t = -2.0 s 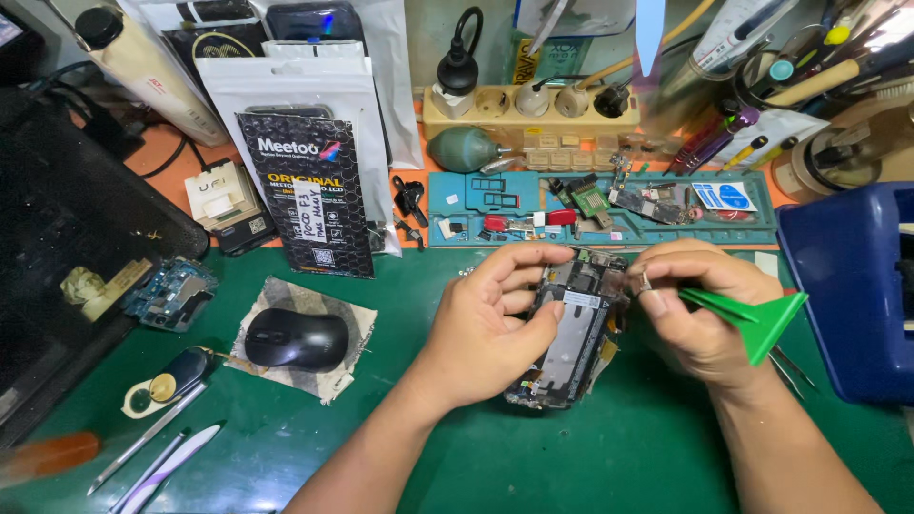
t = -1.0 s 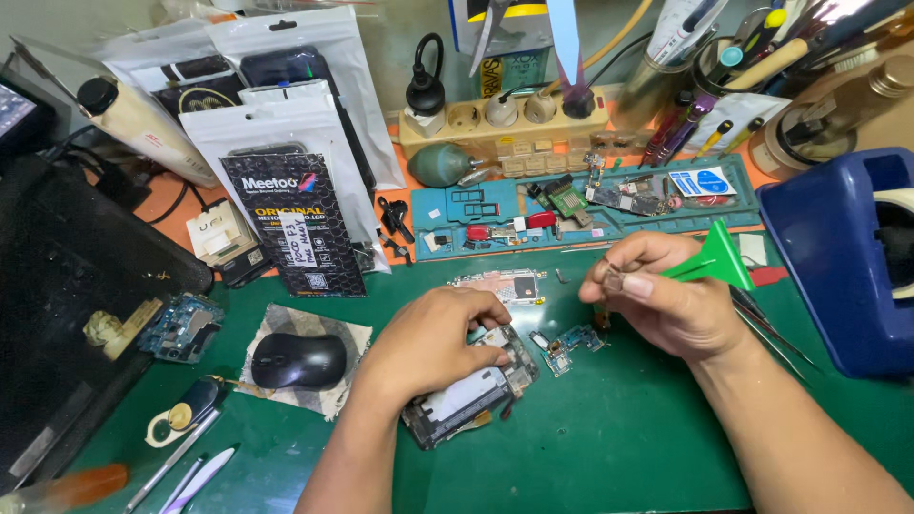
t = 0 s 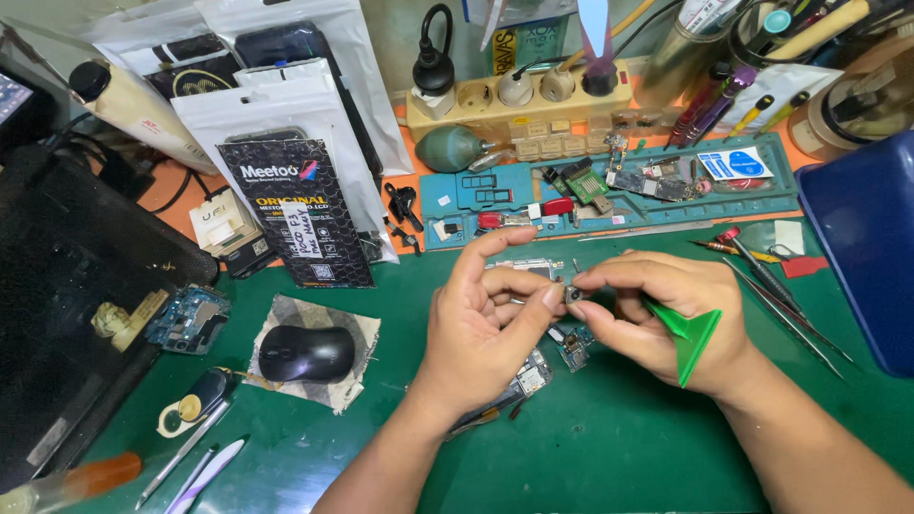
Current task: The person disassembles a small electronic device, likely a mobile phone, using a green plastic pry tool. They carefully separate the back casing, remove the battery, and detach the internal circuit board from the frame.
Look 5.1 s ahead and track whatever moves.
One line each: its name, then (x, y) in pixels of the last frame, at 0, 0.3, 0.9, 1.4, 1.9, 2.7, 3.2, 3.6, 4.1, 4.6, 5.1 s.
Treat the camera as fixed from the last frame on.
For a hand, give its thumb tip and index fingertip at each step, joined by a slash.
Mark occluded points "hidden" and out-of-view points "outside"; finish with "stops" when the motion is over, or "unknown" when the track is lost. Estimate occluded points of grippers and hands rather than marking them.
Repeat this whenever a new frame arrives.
opened smartphone chassis: (503, 391) (503, 391) (503, 391) (503, 391) (494, 374) (532, 330) (533, 275) (543, 260) (546, 253) (551, 255) (512, 232)
green plastic pry tool: (678, 330) (678, 332) (685, 344) (672, 347) (635, 270) (639, 231) (654, 261) (675, 257) (692, 253) (704, 253) (674, 295)
small phone camera module: (573, 294) (570, 290) (573, 294) (567, 294) (598, 253) (590, 263) stops
left hand: (554, 295)/(533, 236) (554, 289)/(521, 215) (559, 300)/(509, 204) (556, 294)/(511, 202) (500, 427)/(474, 336) (547, 309)/(533, 271) (531, 264)/(513, 217) (535, 285)/(511, 212) (537, 335)/(513, 212) (543, 346)/(527, 217) (515, 269)/(504, 214)
right hand: (579, 299)/(584, 291) (577, 303)/(583, 281) (575, 305)/(582, 282) (570, 308)/(579, 286) (605, 262)/(597, 241) (626, 255)/(620, 242) (585, 281)/(582, 251) (600, 268)/(598, 234) (608, 264)/(607, 227) (615, 262)/(616, 225) (589, 283)/(603, 226)

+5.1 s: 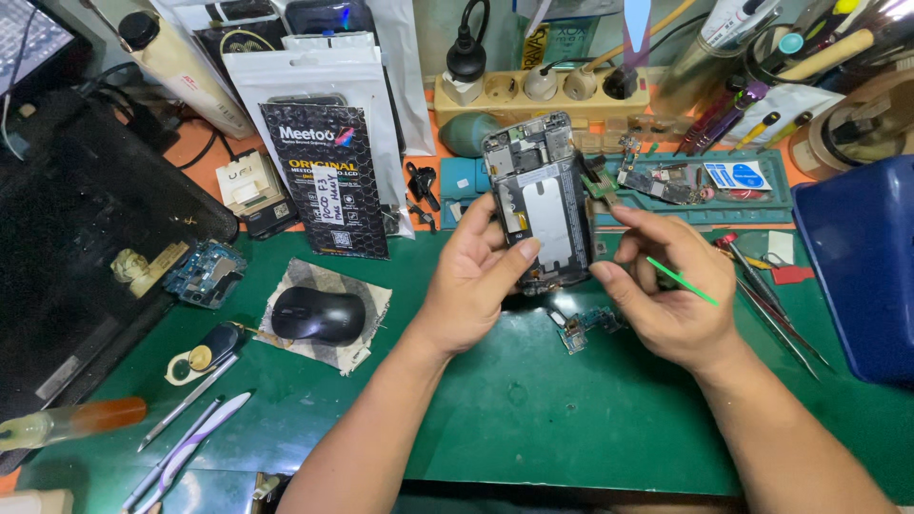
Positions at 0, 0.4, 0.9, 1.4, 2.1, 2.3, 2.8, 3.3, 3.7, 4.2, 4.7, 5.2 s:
opened smartphone chassis: (540, 206) (540, 215) (558, 233) (549, 237) (558, 248) (560, 250) (565, 249) (543, 229) (545, 250) (558, 257) (570, 256) (585, 269)
green plastic pry tool: (677, 280) (669, 277) (671, 271) (725, 262) (639, 299) (635, 308) (639, 302) (771, 422) (760, 349) (646, 310) (653, 302) (687, 262)
left hand: (534, 246)/(526, 195) (541, 246)/(526, 200) (541, 236)/(551, 214) (556, 256)/(536, 214) (564, 264)/(550, 229) (562, 267)/(551, 229) (566, 269)/(552, 240) (551, 248)/(538, 221) (555, 255)/(548, 206) (562, 270)/(564, 219) (566, 273)/(573, 219) (572, 294)/(592, 235)
right hand: (600, 265)/(618, 212) (606, 259)/(613, 214) (605, 258)/(621, 208) (678, 241)/(644, 214) (610, 293)/(622, 274) (605, 297)/(605, 279) (608, 290)/(611, 272) (786, 441)/(805, 459) (741, 349)/(719, 281) (612, 292)/(606, 261) (614, 281)/(607, 258) (647, 260)/(632, 250)

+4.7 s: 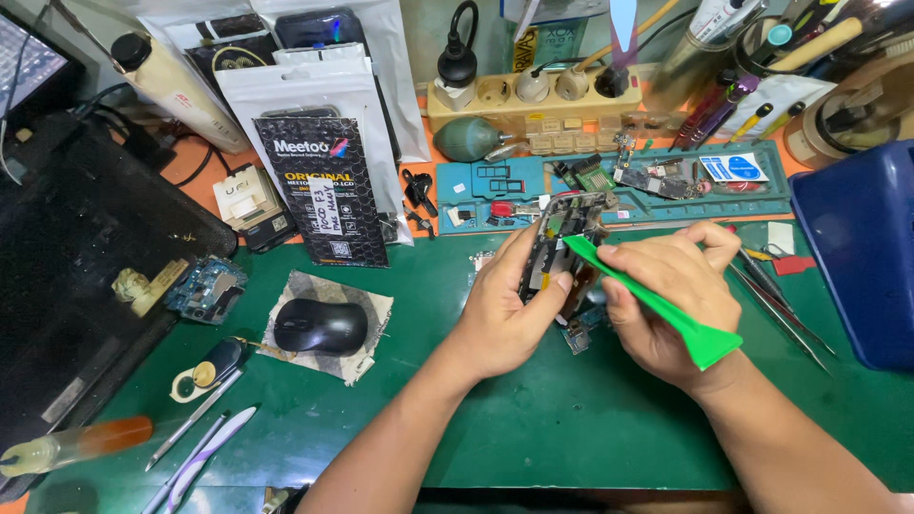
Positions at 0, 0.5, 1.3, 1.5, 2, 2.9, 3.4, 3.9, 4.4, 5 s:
opened smartphone chassis: (563, 257) (573, 271) (566, 274) (575, 292) (580, 285) (601, 287) (601, 284) (601, 284) (607, 320) (588, 336)
green plastic pry tool: (650, 300) (682, 257) (671, 261) (690, 245) (702, 271) (682, 384) (691, 380) (665, 388) (704, 354) (679, 324)
left hand: (561, 274)/(566, 219) (569, 294)/(586, 235) (556, 297)/(579, 253) (563, 322)/(597, 264) (565, 316)/(596, 250) (562, 331)/(612, 257) (553, 332)/(607, 256) (555, 322)/(606, 263) (593, 314)/(618, 291) (594, 296)/(602, 289)
right hand: (610, 280)/(602, 257) (642, 258)/(627, 247) (630, 262)/(619, 250) (653, 253)/(629, 258) (661, 270)/(641, 256) (629, 310)/(645, 309) (635, 308)/(662, 309) (606, 324)/(621, 320) (654, 289)/(664, 285) (611, 275)/(630, 258)

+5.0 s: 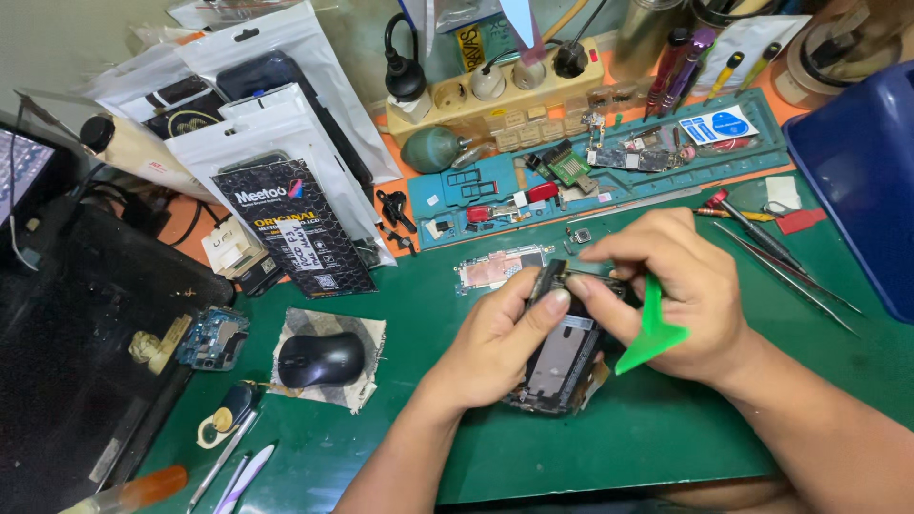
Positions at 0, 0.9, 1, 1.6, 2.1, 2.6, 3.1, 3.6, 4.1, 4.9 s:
opened smartphone chassis: (561, 343) (524, 306) (515, 308) (529, 325) (537, 350) (552, 363) (519, 311) (485, 286) (488, 294) (523, 251)
green plastic pry tool: (651, 320) (623, 359) (619, 354) (625, 294) (615, 277) (614, 266) (678, 254) (675, 239) (620, 261) (644, 208)
left hand: (559, 301)/(576, 288) (505, 281)/(557, 254) (499, 282)/(545, 229) (519, 272)/(557, 328) (544, 303)/(564, 358) (561, 308)/(583, 363) (481, 253)/(558, 282) (420, 246)/(506, 233) (417, 248)/(478, 201) (383, 280)/(429, 193)
right hand: (575, 276)/(590, 257) (588, 347)/(581, 326) (586, 346)/(575, 325) (590, 306)/(574, 292) (593, 287)/(588, 299) (595, 280)/(584, 291) (657, 258)/(632, 255) (647, 250)/(652, 280) (560, 308)/(606, 302) (593, 246)/(629, 224)

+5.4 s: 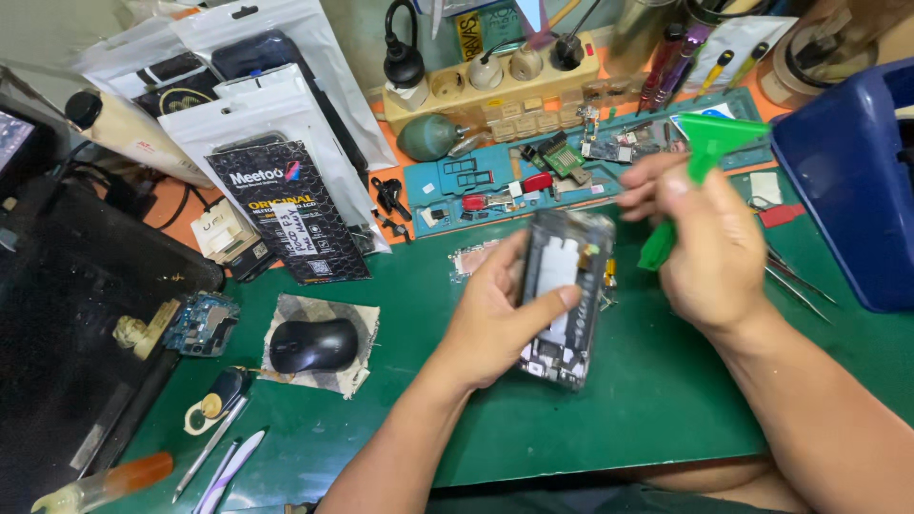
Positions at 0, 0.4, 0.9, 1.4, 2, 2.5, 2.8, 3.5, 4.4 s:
opened smartphone chassis: (563, 298) (495, 252) (490, 250) (485, 250) (483, 259) (484, 259) (484, 263) (488, 259) (493, 257)
green plastic pry tool: (688, 186) (653, 254) (639, 287) (591, 306) (626, 255) (625, 267) (630, 254) (631, 282) (636, 285)
left hand: (576, 295)/(557, 236) (502, 245)/(471, 214) (501, 247)/(470, 216) (502, 247)/(466, 224) (509, 248)/(463, 213) (512, 250)/(467, 216) (515, 256)/(471, 213) (508, 250)/(471, 210) (519, 253)/(476, 215)
right hand: (672, 182)/(636, 180) (626, 250)/(614, 243) (605, 281)/(599, 265) (558, 298)/(557, 278) (593, 255)/(579, 251) (589, 267)/(579, 257) (598, 256)/(580, 258) (590, 277)/(583, 270) (591, 281)/(586, 267)

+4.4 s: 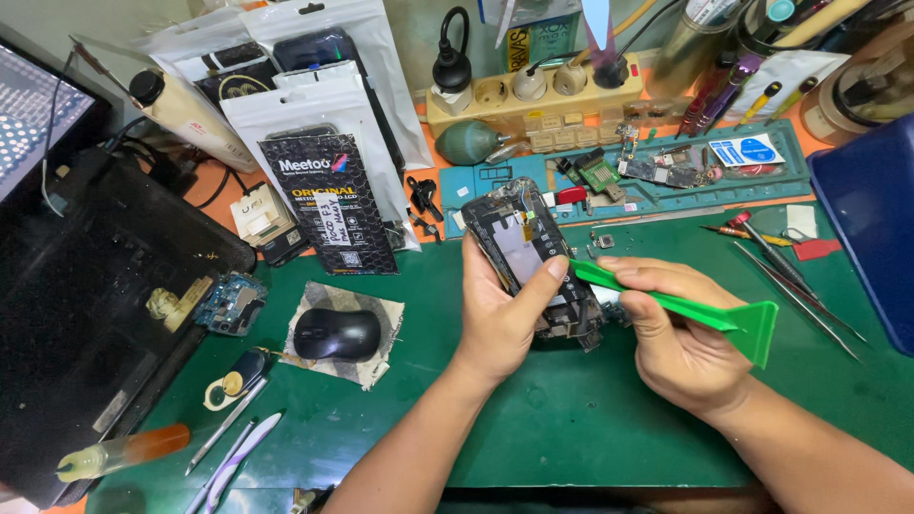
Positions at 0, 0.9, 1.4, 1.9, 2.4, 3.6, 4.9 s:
opened smartphone chassis: (530, 263) (546, 274) (541, 277) (545, 275) (546, 279) (552, 277) (554, 269)
green plastic pry tool: (674, 303) (693, 295) (678, 282) (680, 269) (679, 289) (688, 237) (619, 293)
left hand: (557, 261)/(517, 220) (592, 287)/(536, 229) (590, 288)/(535, 234) (591, 299)/(539, 239) (595, 299)/(538, 241) (598, 298)/(547, 238) (559, 296)/(518, 208)
right hand: (629, 295)/(625, 280) (646, 281)/(644, 276) (635, 275)/(635, 275) (643, 265)/(632, 265) (627, 282)/(630, 271) (667, 232)/(639, 239) (582, 294)/(577, 278)

